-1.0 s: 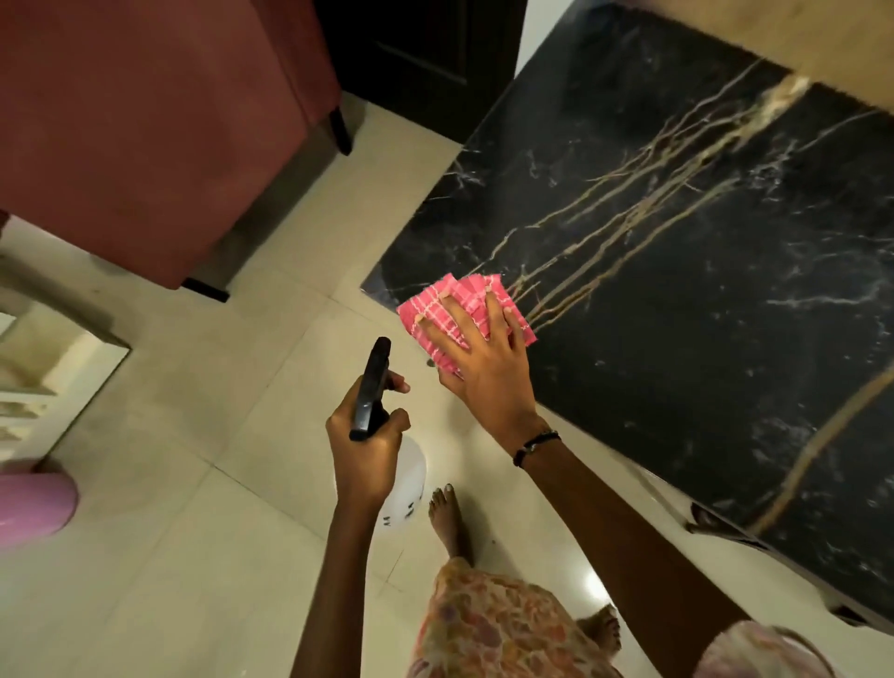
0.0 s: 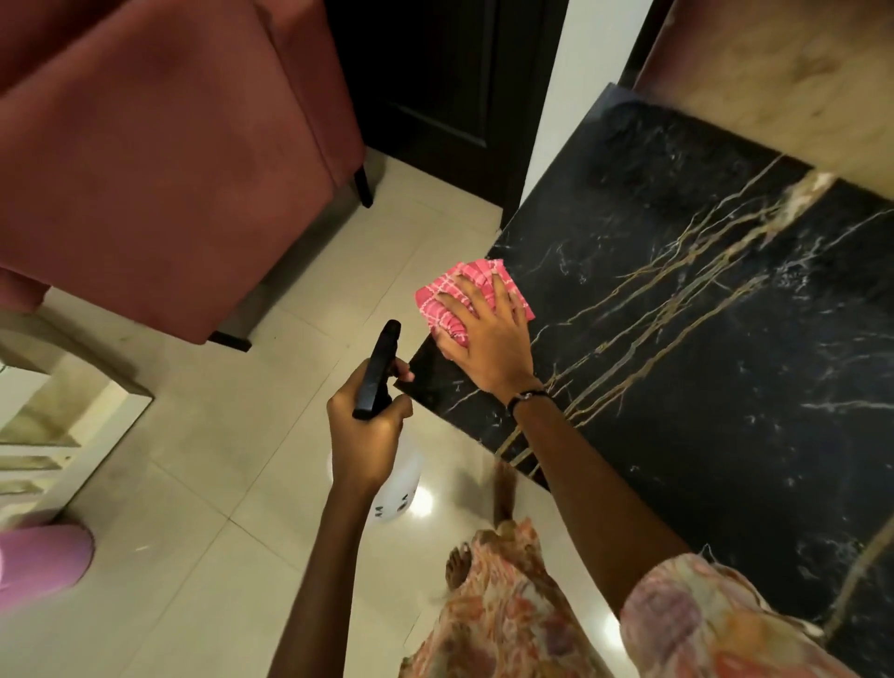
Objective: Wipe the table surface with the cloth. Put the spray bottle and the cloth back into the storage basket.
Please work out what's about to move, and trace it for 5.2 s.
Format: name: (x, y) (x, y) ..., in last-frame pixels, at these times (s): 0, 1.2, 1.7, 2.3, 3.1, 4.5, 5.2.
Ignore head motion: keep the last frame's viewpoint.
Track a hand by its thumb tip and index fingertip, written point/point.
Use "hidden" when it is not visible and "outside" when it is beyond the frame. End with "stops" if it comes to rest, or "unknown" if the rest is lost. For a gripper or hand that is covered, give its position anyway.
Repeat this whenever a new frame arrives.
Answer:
pink checked cloth: (472, 301) (646, 113) (656, 191) (718, 398) (741, 434) (589, 414) (589, 414)
white spray bottle with black nozzle: (381, 440) (555, 148) (583, 185) (560, 380) (564, 441) (521, 362) outside
left hand: (406, 404)/(416, 360) (568, 155)/(579, 125) (595, 191)/(613, 159) (576, 355)/(606, 329) (599, 386)/(590, 354) (524, 370)/(515, 331) outside
right hand: (437, 332)/(447, 294) (602, 114)/(637, 86) (613, 204)/(642, 171) (665, 392)/(701, 372) (685, 425)/(727, 400) (505, 398)/(554, 357) outside

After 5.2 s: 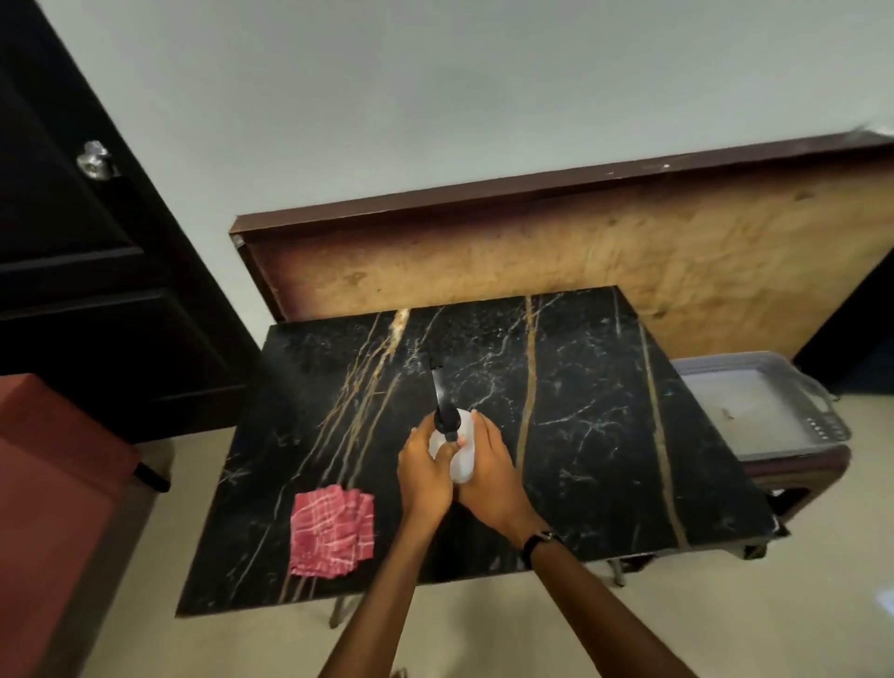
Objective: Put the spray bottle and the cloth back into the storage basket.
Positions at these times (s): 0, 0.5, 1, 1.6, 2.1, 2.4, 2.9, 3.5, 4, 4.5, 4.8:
pink checked cloth: (332, 531) (332, 531) (332, 531) (332, 531) (332, 531) (332, 531) (332, 531) (343, 528) (510, 409) (804, 354) (810, 397)
white spray bottle with black nozzle: (450, 436) (637, 377) (738, 370) (706, 412) (720, 408) stops
left hand: (459, 436)/(448, 409) (662, 381)/(649, 354) (760, 389)/(750, 373) (743, 408)/(723, 400) (744, 399)/(728, 392) (680, 369)/(677, 357) (392, 499)/(392, 491) (329, 514)/(320, 528) (512, 404)/(500, 391) (779, 370)/(758, 362) (802, 387)/(783, 373)
right hand: (431, 471)/(466, 409) (631, 392)/(660, 359) (723, 385)/(755, 358) (710, 421)/(721, 390) (741, 416)/(762, 385) (726, 349)/(734, 314) (441, 470)/(433, 447) (362, 516)/(364, 499) (526, 399)/(514, 398) (817, 343)/(823, 332) (812, 383)/(820, 381)

